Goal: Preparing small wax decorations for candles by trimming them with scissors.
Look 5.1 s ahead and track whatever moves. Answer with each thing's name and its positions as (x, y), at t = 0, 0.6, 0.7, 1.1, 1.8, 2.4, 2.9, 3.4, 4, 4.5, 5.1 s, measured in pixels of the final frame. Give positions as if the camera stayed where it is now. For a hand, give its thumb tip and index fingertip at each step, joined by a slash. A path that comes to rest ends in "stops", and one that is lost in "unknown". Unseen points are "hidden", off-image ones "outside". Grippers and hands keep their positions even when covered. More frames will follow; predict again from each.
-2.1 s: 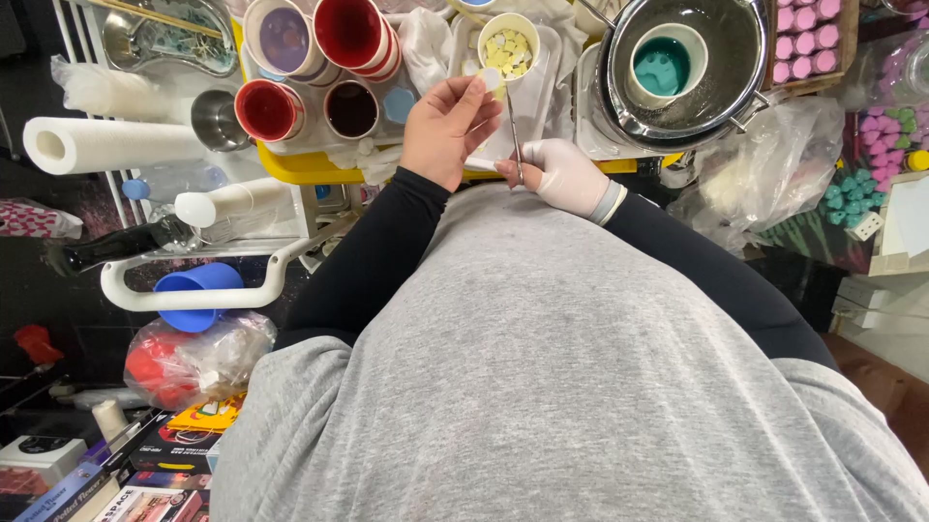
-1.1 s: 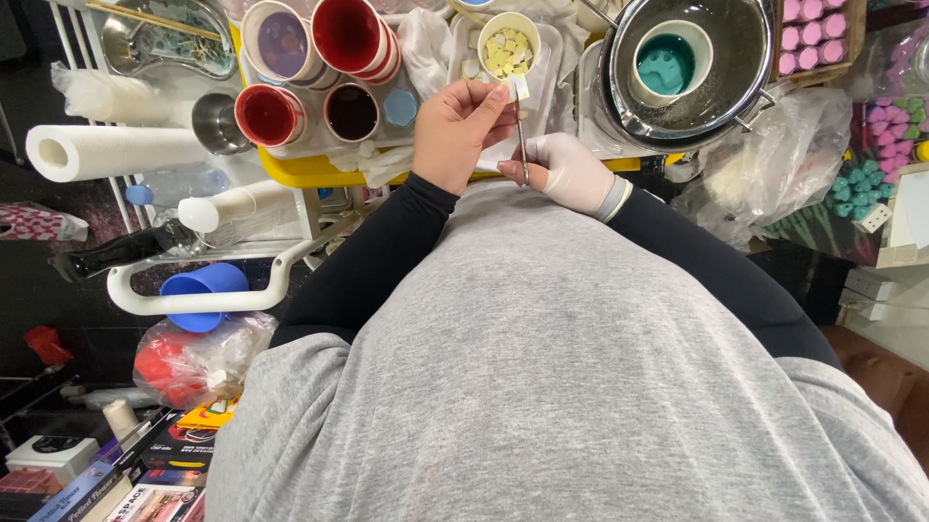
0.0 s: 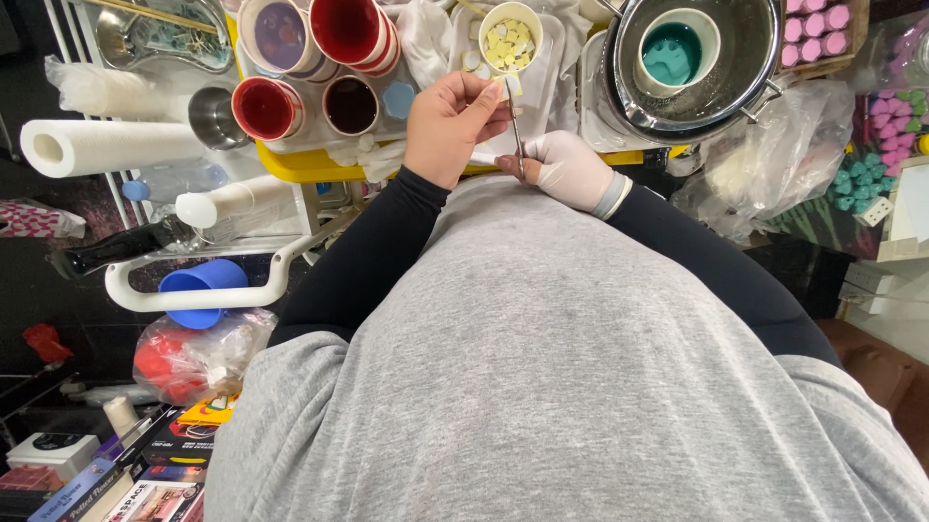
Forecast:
small metal scissors: (517, 135) (519, 136) (516, 136) (514, 141) (537, 103) (541, 113) (524, 127) (521, 127) (519, 125) (516, 100) (530, 104)
small pale yellow wax piece: (509, 87) (508, 88) (504, 93) (499, 97) (504, 122) (505, 123) (502, 73) (509, 76) (509, 72) hidden hidden
left hand: (495, 89)/(499, 95) (490, 88)/(496, 89) (482, 75)/(490, 55) (500, 94)/(499, 66) (491, 115)/(488, 94) (500, 121)/(498, 128) (495, 75)/(495, 87) (507, 77)/(501, 92) (506, 74)/(500, 89) (508, 46)/(496, 56) (509, 50)/(496, 53)
right hand: (501, 165)/(522, 186) (503, 162)/(530, 186) (504, 163)/(526, 185) (501, 170)/(530, 193) (516, 121)/(512, 125) (519, 131)/(520, 134) (510, 158)/(517, 171) (507, 160)/(518, 177) (506, 154)/(523, 176) (503, 110)/(523, 142) (515, 121)/(532, 149)

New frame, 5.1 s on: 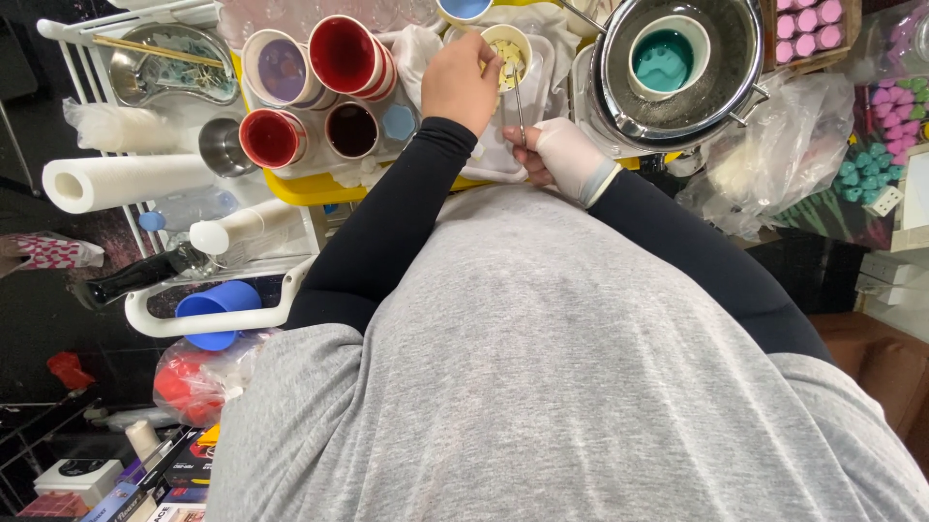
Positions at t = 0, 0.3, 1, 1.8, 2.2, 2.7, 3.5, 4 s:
small metal scissors: (520, 110) (520, 114) (529, 116) (523, 118) (530, 112) (512, 134) (514, 136) (512, 125)
left hand: (498, 59)/(485, 63) (475, 51)/(484, 53) (487, 132)/(477, 86) (490, 137)/(487, 108) (491, 134)/(491, 142) (479, 79)/(490, 87) (493, 97)/(498, 104) (494, 77)/(496, 91)
right hand: (507, 128)/(525, 155) (506, 137)/(524, 164) (509, 134)/(508, 159) (508, 142)/(511, 149) (511, 135)/(510, 139) (499, 171)/(513, 185) (502, 171)/(513, 185) (498, 149)/(522, 180)

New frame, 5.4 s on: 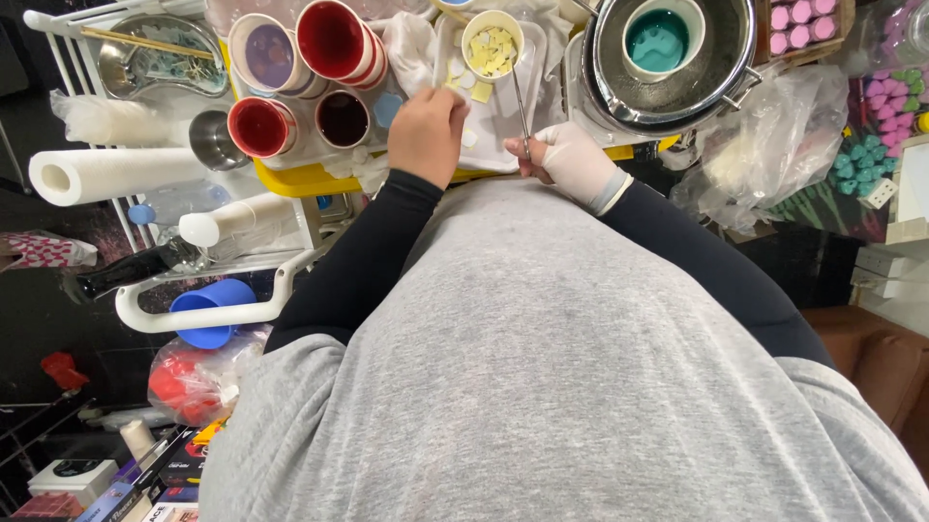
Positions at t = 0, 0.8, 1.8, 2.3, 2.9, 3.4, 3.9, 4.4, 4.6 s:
small metal scissors: (523, 116) (513, 123) (509, 149) (508, 149) (509, 150) (507, 149) (507, 151) (500, 156) (498, 153)
small pale yellow wax piece: hidden hidden (489, 103) (490, 105) (491, 106) (490, 105) (490, 113) (480, 116) (469, 88)
left hand: (462, 108)/(459, 105) (469, 143)/(458, 126) (481, 112)/(480, 123) (483, 114)/(480, 124) (485, 117)/(481, 126) (484, 115)/(479, 123) (485, 122)/(473, 130) (481, 124)/(480, 107) (474, 112)/(473, 92)
right hand: (508, 142)/(528, 174) (502, 155)/(524, 185) (500, 178)/(523, 198) (502, 181)/(509, 191) (498, 183)/(510, 195) (497, 182)/(508, 194) (495, 184)/(510, 196) (498, 189)/(517, 201) (499, 190)/(529, 204)

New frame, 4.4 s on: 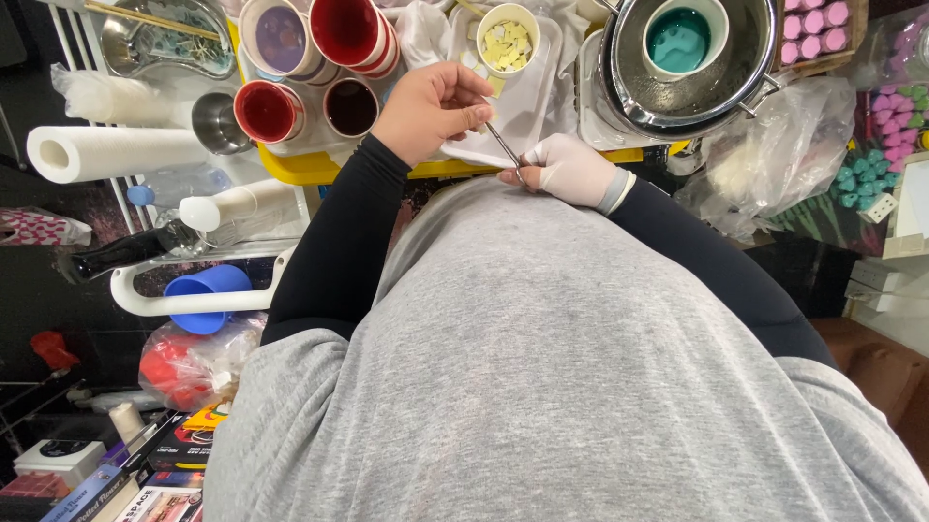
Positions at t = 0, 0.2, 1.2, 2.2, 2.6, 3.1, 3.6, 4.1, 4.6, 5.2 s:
small metal scissors: (505, 146) (503, 144) (535, 107) (518, 130) (518, 129) (516, 120) (514, 100) (526, 102) (529, 100) (541, 103)
small pale yellow wax piece: (486, 104) (476, 75) (501, 131) (504, 85) (504, 83) (501, 73) hidden hidden hidden hidden
left hand: (487, 112)/(487, 95) (480, 100)/(481, 79) (484, 123)/(490, 131) (499, 88)/(501, 99) (500, 88)/(500, 101) (498, 76)/(499, 89) (503, 53)/(493, 64) (499, 33)/(487, 40) (473, 87)/(503, 60) (500, 125)/(474, 48)
right hand: (502, 180)/(520, 193) (503, 182)/(532, 196) (516, 132)/(514, 132) (506, 165)/(516, 174) (506, 163)/(514, 173) (504, 150)/(527, 172) (501, 121)/(520, 142) (513, 123)/(525, 152) (513, 132)/(531, 164) (520, 124)/(513, 152)

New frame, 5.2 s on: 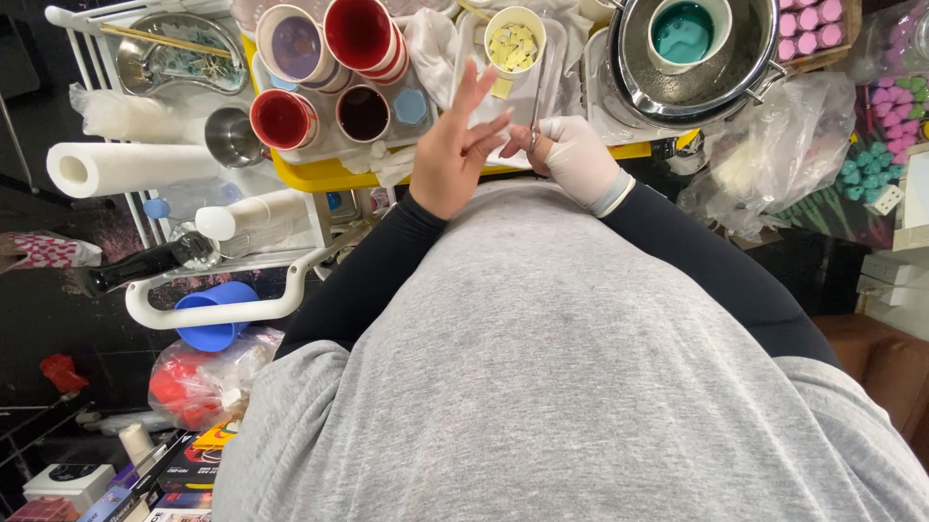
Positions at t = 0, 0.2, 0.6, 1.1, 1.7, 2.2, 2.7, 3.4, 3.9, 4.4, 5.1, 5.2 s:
small metal scissors: (536, 110) (531, 116) (534, 121) (517, 140) (518, 137) (514, 125) (514, 106) (525, 110) (522, 110) (512, 127) (520, 158) (520, 159)
small pale yellow wax piece: (502, 87) (502, 87) (502, 87) (502, 87) (502, 87) (502, 87) (502, 87) (502, 87) (490, 89) (473, 89) (492, 113) (493, 114)
left hand: (496, 133)/(467, 60) (498, 150)/(482, 102) (492, 136)/(489, 135) (483, 84)/(484, 96) (502, 91)/(497, 104) (500, 76)/(493, 92) (503, 56)/(489, 71) (485, 46)/(482, 49) (498, 103)/(481, 87) (470, 90)/(468, 100) (487, 118)/(485, 131) (487, 118)/(485, 131)
right hand: (516, 131)/(510, 159) (514, 145)/(513, 165) (514, 146)/(512, 150) (506, 176)/(514, 184) (506, 174)/(512, 182) (500, 155)/(520, 177) (505, 113)/(524, 144) (510, 127)/(526, 159) (509, 139)/(526, 168) (501, 157)/(525, 182) (514, 188)/(527, 200) (515, 189)/(526, 200)

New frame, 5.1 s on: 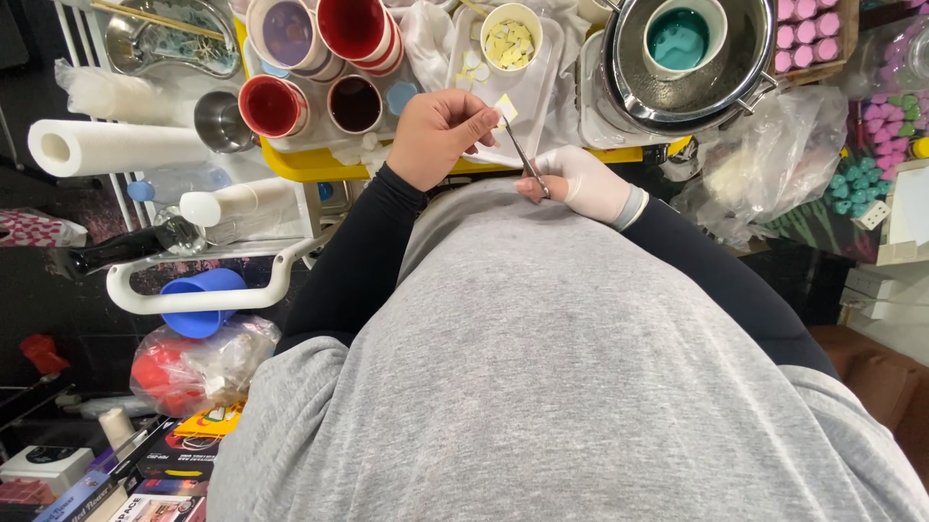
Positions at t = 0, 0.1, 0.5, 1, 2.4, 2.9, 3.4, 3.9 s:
small metal scissors: (524, 157) (525, 158) (522, 160) (522, 157) (520, 155) (517, 163) (515, 159) (536, 110)
small pale yellow wax piece: (505, 109) (506, 110) (502, 114) (501, 114) (501, 115) (492, 137) (485, 137) (501, 125)
right hand: (517, 186)/(529, 199) (518, 187)/(528, 199) (517, 188)/(532, 201) (518, 188)/(528, 200) (515, 188)/(529, 199) (513, 195)/(536, 202) (515, 192)/(539, 201) (517, 132)/(511, 133)

